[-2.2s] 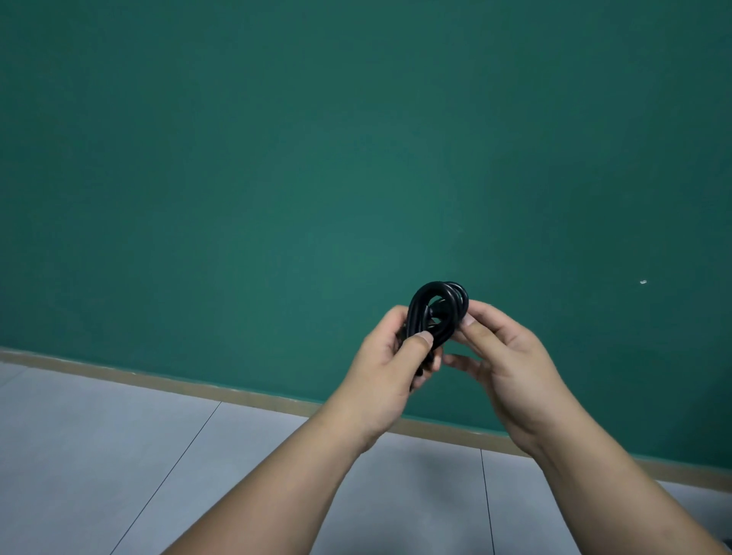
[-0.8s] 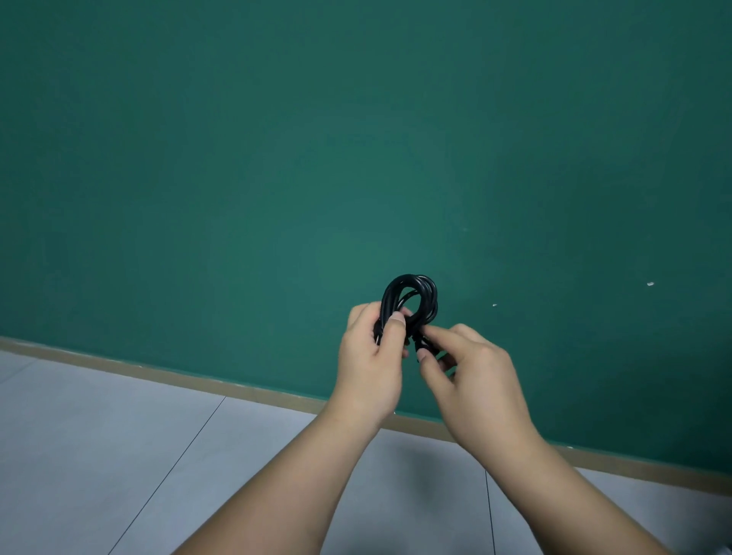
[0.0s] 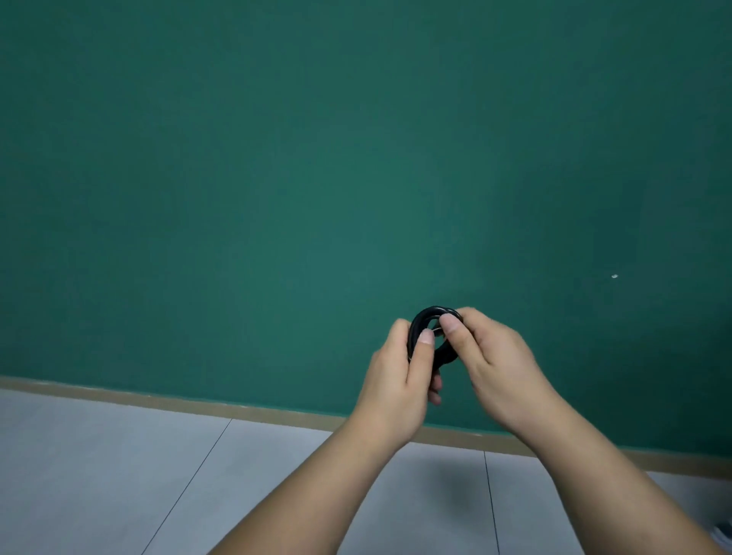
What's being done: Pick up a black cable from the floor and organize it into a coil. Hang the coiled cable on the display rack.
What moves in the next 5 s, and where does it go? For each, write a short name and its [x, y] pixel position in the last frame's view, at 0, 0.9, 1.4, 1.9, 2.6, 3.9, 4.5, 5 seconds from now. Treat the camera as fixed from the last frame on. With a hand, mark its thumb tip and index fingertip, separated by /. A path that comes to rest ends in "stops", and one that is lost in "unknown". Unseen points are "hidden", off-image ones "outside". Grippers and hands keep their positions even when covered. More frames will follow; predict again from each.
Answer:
coiled black power cable: [432, 346] [554, 343] [607, 323] outside outside outside outside outside
left hand: [429, 333]/[433, 344] [572, 361]/[558, 368] [599, 339]/[598, 352] outside outside outside outside outside
right hand: [447, 315]/[436, 336] [576, 295]/[567, 311] [601, 303]/[630, 318] outside outside outside outside outside

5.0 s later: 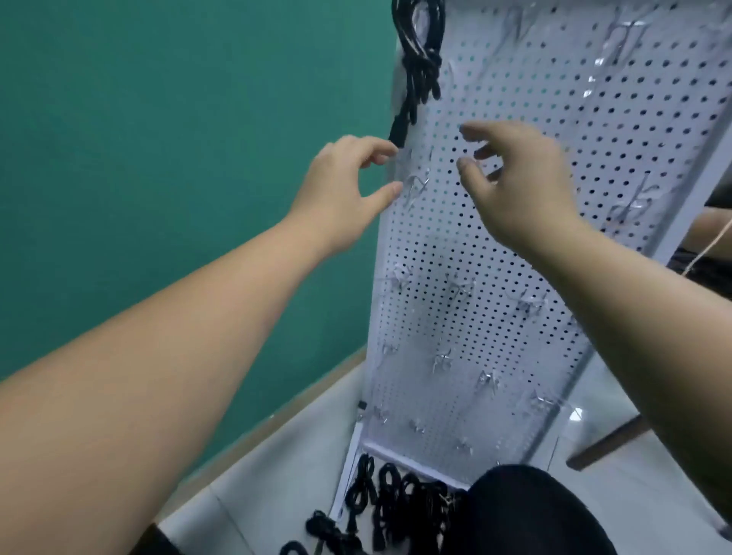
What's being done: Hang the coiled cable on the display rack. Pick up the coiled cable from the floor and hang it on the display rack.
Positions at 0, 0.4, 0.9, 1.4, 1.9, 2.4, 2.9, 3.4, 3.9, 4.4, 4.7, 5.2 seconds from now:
thick coiled black cable: [294, 548] [294, 548] [294, 548] outside [289, 553] [309, 497] [375, 364] [490, 177] outside outside [508, 18] [508, 24]
left hand: [398, 186]/[391, 156] [361, 372]/[360, 352] [294, 535]/[290, 519] outside outside [314, 475]/[302, 480] [371, 343]/[365, 354] [477, 164]/[467, 194] outside outside/[477, 4] [494, 12]/[480, 33] [498, 34]/[460, 43]
right hand: [464, 156]/[467, 124] [398, 361]/[394, 340] [328, 552]/[327, 534] outside outside [320, 492]/[328, 496] [389, 359]/[372, 358] [503, 182]/[464, 202] outside outside/[503, 27] outside/[513, 35] [533, 2]/[533, 26]

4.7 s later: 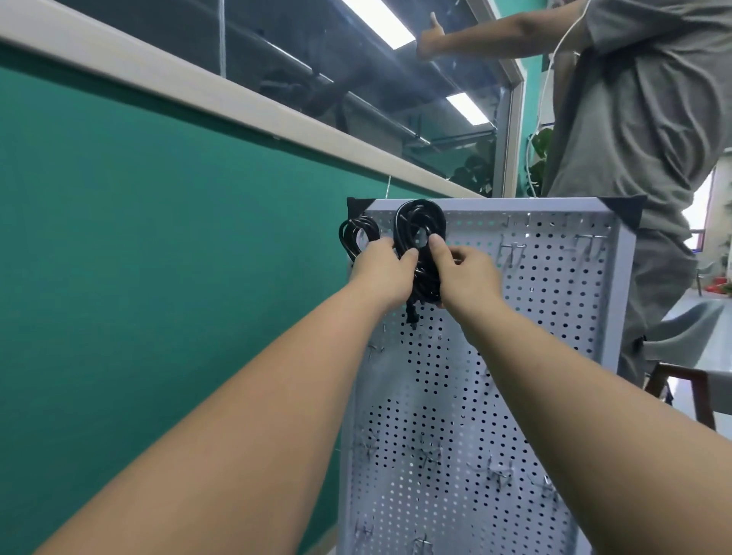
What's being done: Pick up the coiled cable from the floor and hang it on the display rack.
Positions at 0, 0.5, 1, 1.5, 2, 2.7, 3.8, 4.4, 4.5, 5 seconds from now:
coiled black power cable: outside outside outside outside outside outside outside outside outside [449, 469]
left hand: [410, 245]/[405, 254] [416, 259]/[391, 261] [418, 322]/[399, 302] [386, 522]/[376, 492] outside outside outside outside outside/[358, 529] [446, 464]/[435, 427]
right hand: [432, 231]/[429, 256] [434, 244]/[443, 250] [441, 298]/[458, 276] [409, 505]/[413, 462] outside outside outside outside outside [451, 452]/[455, 438]

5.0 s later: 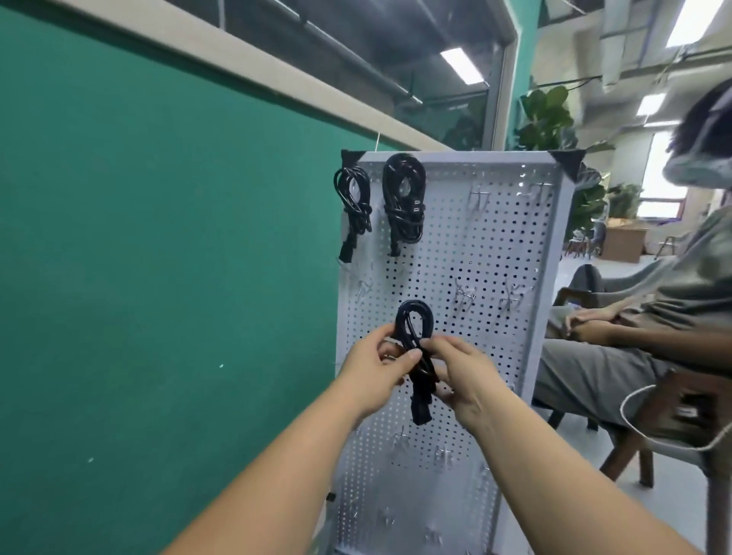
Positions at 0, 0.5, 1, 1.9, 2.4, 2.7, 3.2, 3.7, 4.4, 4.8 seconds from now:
coiled black power cable: [419, 358] [453, 263] [478, 211] [476, 232] [474, 220] stops
left hand: [416, 353]/[410, 331] [440, 252]/[449, 254] [472, 192]/[465, 208] [475, 240]/[457, 221] [420, 349]/[409, 329] [371, 485]/[364, 464] outside outside outside outside/[322, 546]
right hand: [420, 346]/[424, 339] [461, 262]/[451, 244] [489, 209]/[486, 200] [486, 236]/[493, 219] [441, 346]/[446, 320] [400, 486]/[402, 458] outside outside outside outside

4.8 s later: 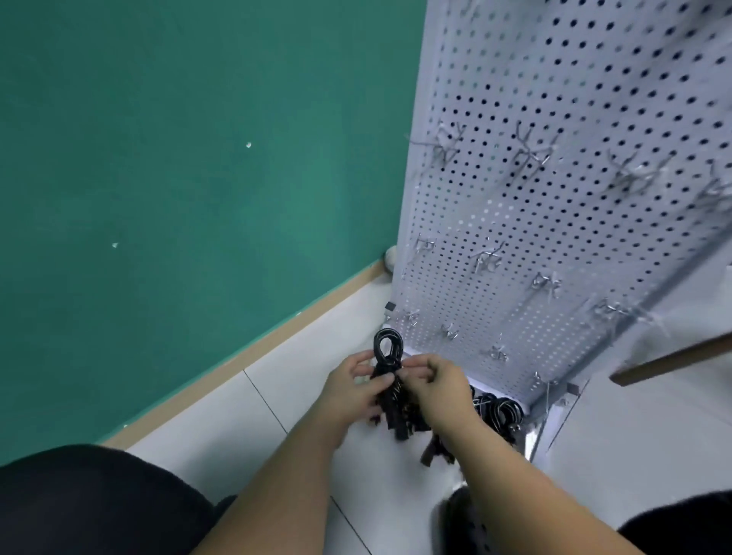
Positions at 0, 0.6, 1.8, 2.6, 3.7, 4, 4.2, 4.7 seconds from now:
coiled black power cable: [391, 380] [534, 250] hidden outside stops
left hand: [396, 378]/[380, 355] [534, 247]/[532, 223] unknown
right hand: [403, 375]/[405, 369] [555, 246]/[544, 232] unknown

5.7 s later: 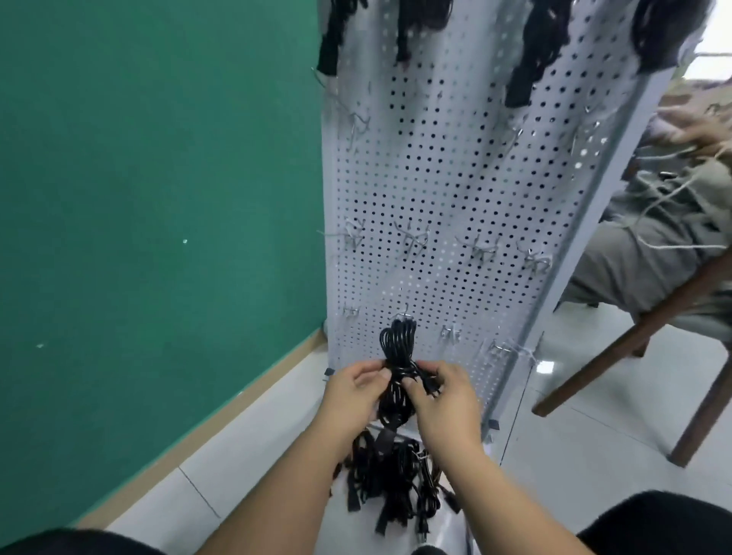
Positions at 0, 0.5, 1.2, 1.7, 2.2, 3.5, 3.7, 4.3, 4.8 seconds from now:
large bundled black cable: [399, 372] [376, 291] [443, 202] [503, 151] [495, 173] [479, 234] [479, 234] hidden hidden
left hand: [387, 371]/[387, 365] [372, 286]/[356, 266] [421, 193]/[411, 178] [494, 134]/[484, 128] [487, 173]/[481, 165] [384, 457]/[376, 433] [389, 480]/[381, 454] [400, 503]/[397, 482] [401, 503]/[397, 484]
right hand: [408, 376]/[415, 362] [367, 304]/[396, 266] [438, 199]/[443, 186] [511, 143]/[503, 134] [510, 175]/[519, 155] [428, 450]/[443, 433] [438, 483]/[453, 475] [422, 493]/[438, 494] [434, 495]/[440, 499]

